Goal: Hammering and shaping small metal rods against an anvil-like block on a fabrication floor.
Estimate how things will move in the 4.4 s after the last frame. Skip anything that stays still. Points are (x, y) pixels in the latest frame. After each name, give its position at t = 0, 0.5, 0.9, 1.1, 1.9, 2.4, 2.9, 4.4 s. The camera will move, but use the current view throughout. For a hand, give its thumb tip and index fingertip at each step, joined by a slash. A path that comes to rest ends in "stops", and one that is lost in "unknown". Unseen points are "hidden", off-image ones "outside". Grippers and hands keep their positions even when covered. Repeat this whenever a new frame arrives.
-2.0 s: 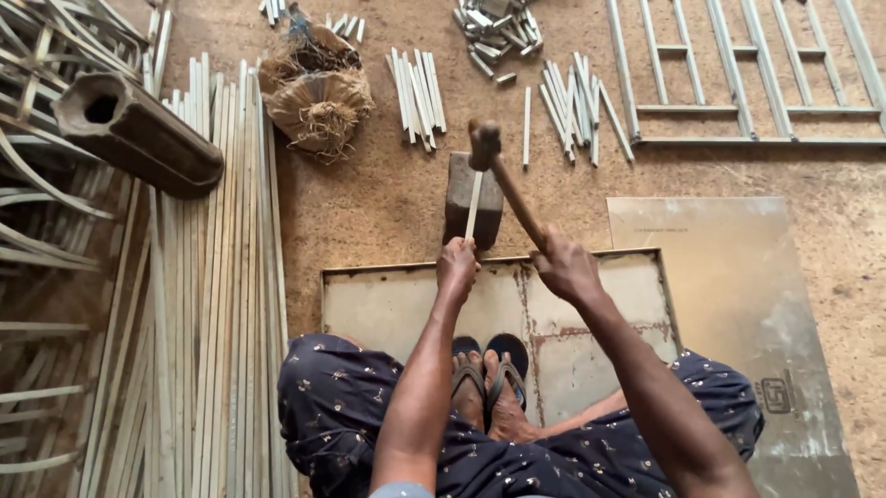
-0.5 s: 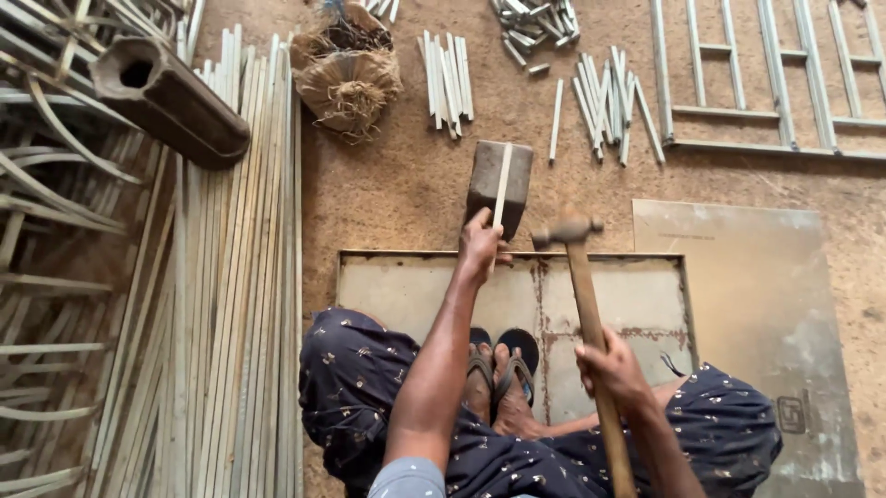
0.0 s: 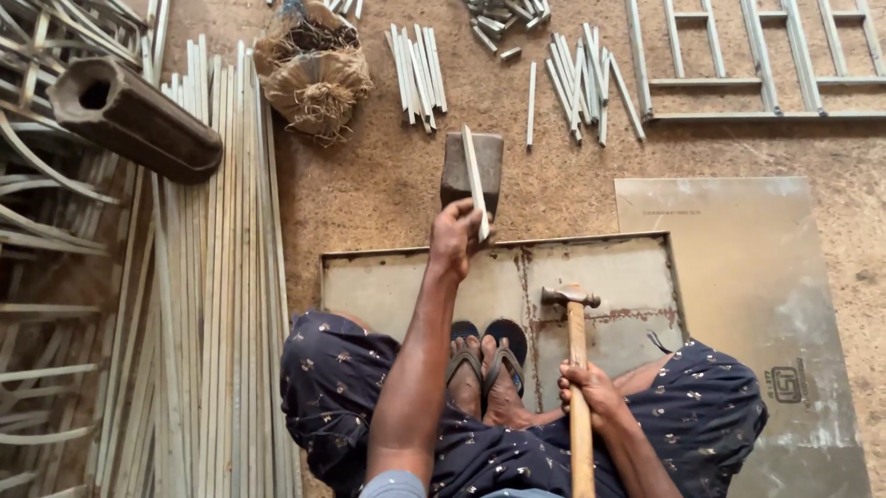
wooden-handled ball-peen hammer: (577, 373) (574, 377) (576, 376) (576, 343) (564, 146) (551, 273) (617, 320) (575, 372)
square metal rod: (475, 181) (467, 167) (465, 194) (469, 204) (469, 213) (462, 204) (442, 206) (452, 210)
left hand: (477, 208)/(478, 200) (458, 179)/(466, 179) (469, 232)/(470, 230) (468, 232)/(472, 230) (467, 244)/(474, 249) (458, 239)/(460, 247) (425, 211)/(429, 210) (453, 234)/(448, 224)
right hand: (562, 366)/(565, 364) (560, 367)/(562, 363) (558, 374)/(567, 368) (561, 368)/(570, 353) (539, 194)/(554, 176) (541, 308)/(550, 293) (596, 346)/(602, 331) (560, 378)/(565, 371)

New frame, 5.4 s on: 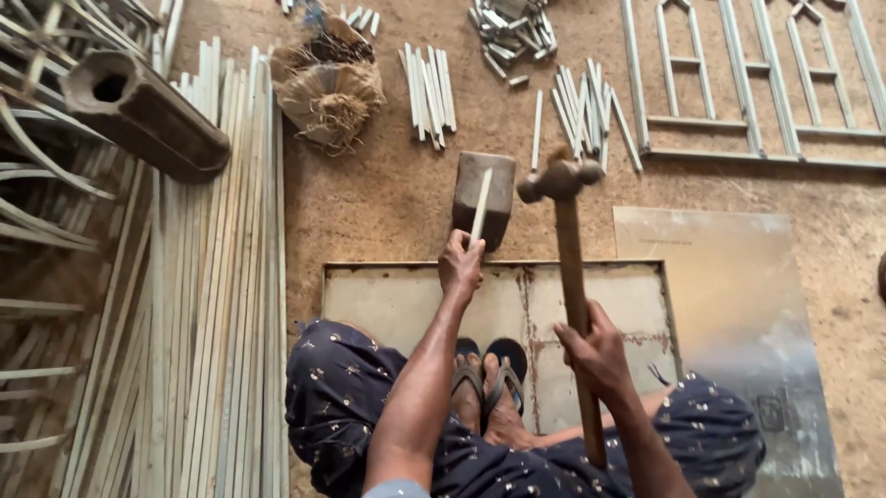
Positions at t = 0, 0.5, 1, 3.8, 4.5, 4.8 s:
wooden-handled ball-peen hammer: (576, 297) (608, 172) (597, 341) (544, 385) (566, 378) (571, 398)
square metal rod: (479, 219) (480, 214) (480, 219) (448, 212) (473, 208) (486, 209)
left hand: (481, 238)/(472, 243) (477, 237)/(481, 245) (479, 241)/(474, 244) (446, 252)/(439, 245) (469, 243)/(465, 229) (487, 238)/(489, 226)
right hand: (557, 329)/(566, 308) (580, 238)/(597, 229) (578, 347)/(582, 340) (530, 397)/(533, 399) (553, 381)/(555, 384) (558, 387)/(562, 393)

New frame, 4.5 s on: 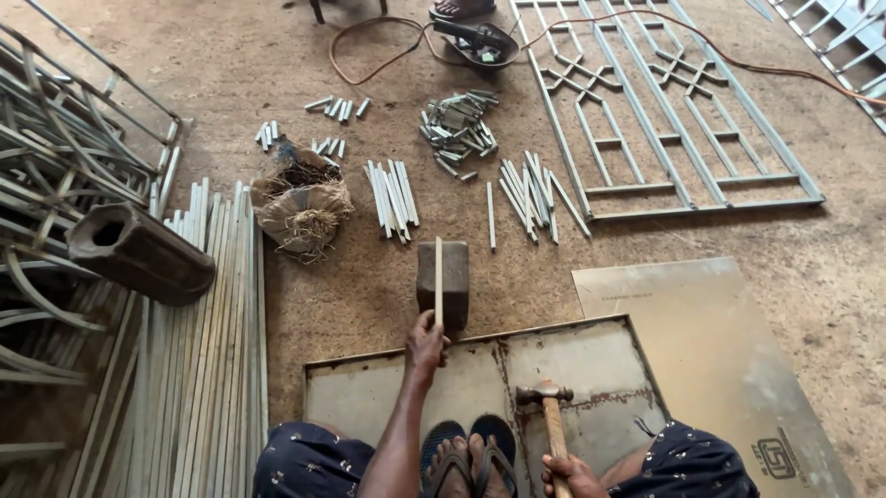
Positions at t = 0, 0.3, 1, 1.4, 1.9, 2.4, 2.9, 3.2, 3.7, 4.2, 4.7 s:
wooden-handled ball-peen hammer: (558, 450) (565, 471) (566, 476) (563, 471) (556, 341) (501, 272) (518, 268) (498, 275) (540, 343) (484, 284) (567, 422)
square metal rod: (439, 290) (450, 289) (449, 276) (451, 292) (451, 295) (453, 300) (451, 298) (449, 303) (449, 301) (449, 297) (447, 312)
left hand: (438, 322)/(434, 310) (453, 316)/(455, 305) (441, 282)/(455, 286) (449, 317)/(457, 314) (455, 319)/(463, 329) (457, 328)/(465, 344) (452, 328)/(463, 346) (451, 328)/(461, 346) (452, 330)/(455, 337) (449, 326)/(455, 340) (434, 346)/(434, 341)
right hand: (545, 455)/(549, 458) (549, 460)/(556, 467) (551, 463)/(556, 466) (546, 463)/(552, 464) (543, 391)/(553, 378) (495, 294)/(502, 284) (506, 293)/(514, 285) (504, 290)/(510, 290) (526, 372)/(534, 363) (506, 326)/(509, 307) (554, 448)/(560, 427)

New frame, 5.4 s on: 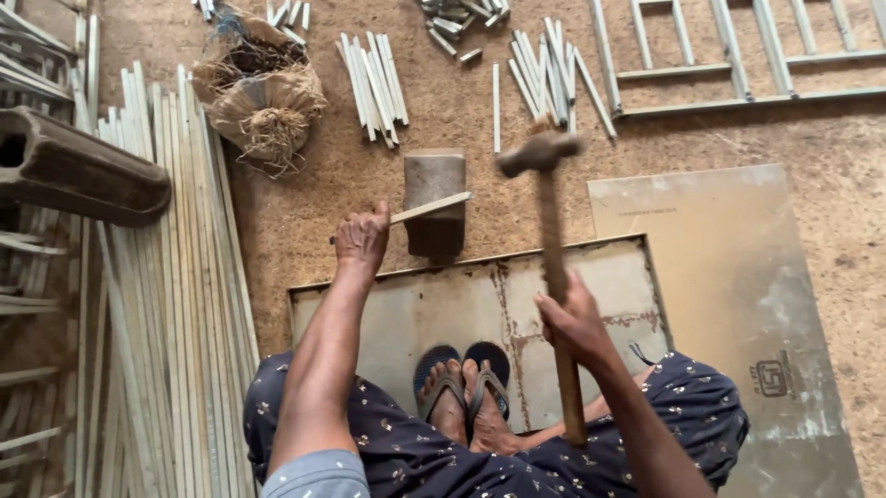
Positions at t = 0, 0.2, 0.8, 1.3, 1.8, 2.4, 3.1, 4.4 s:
wooden-handled ball-peen hammer: (555, 277) (552, 273) (543, 284) (565, 392) (563, 398) (561, 398) (560, 396) (557, 422)
square metal rod: (403, 216) (397, 215) (405, 224) (407, 209) (437, 191) (441, 175) (442, 171) (486, 272)
left hand: (373, 213)/(375, 208) (365, 215)/(367, 215) (380, 222)/(382, 211) (388, 222)/(384, 218) (438, 228)/(421, 215) (434, 184)/(442, 193) (432, 176)/(441, 187) (498, 334)/(492, 310)
right hand: (538, 297)/(546, 277) (533, 282)/(538, 268) (536, 285)/(543, 268) (555, 388)/(553, 382) (544, 389)/(547, 382) (548, 386)/(550, 380) (547, 386)/(553, 384) (509, 308)/(488, 312)

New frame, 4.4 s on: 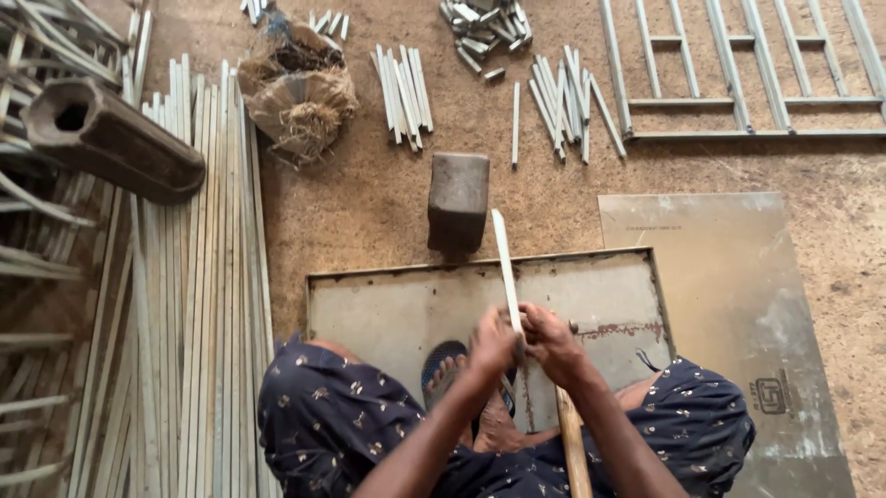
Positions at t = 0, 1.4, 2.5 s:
wooden-handled ball-peen hammer: (569, 419) (569, 408) (683, 329)
square metal rod: (507, 274) (515, 333) (507, 313)
right hand: (527, 308)/(506, 312) (538, 379)/(555, 347) (711, 330)/(702, 302)

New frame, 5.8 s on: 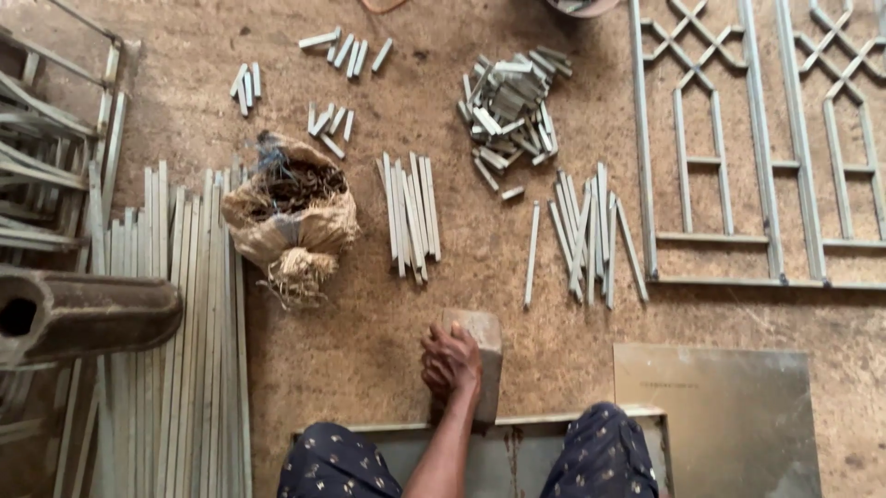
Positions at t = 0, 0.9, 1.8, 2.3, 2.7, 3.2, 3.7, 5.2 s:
handful of short metal pieces: hidden hidden hidden hidden (506, 144) (500, 147) (514, 165) (411, 379)
left hand: (452, 325)/(435, 327) (453, 348)/(435, 346) (456, 366)/(437, 360) (452, 360)/(434, 358) (453, 346)/(435, 349) (455, 346)/(437, 350) (462, 353)/(446, 355) (468, 369)/(446, 367)

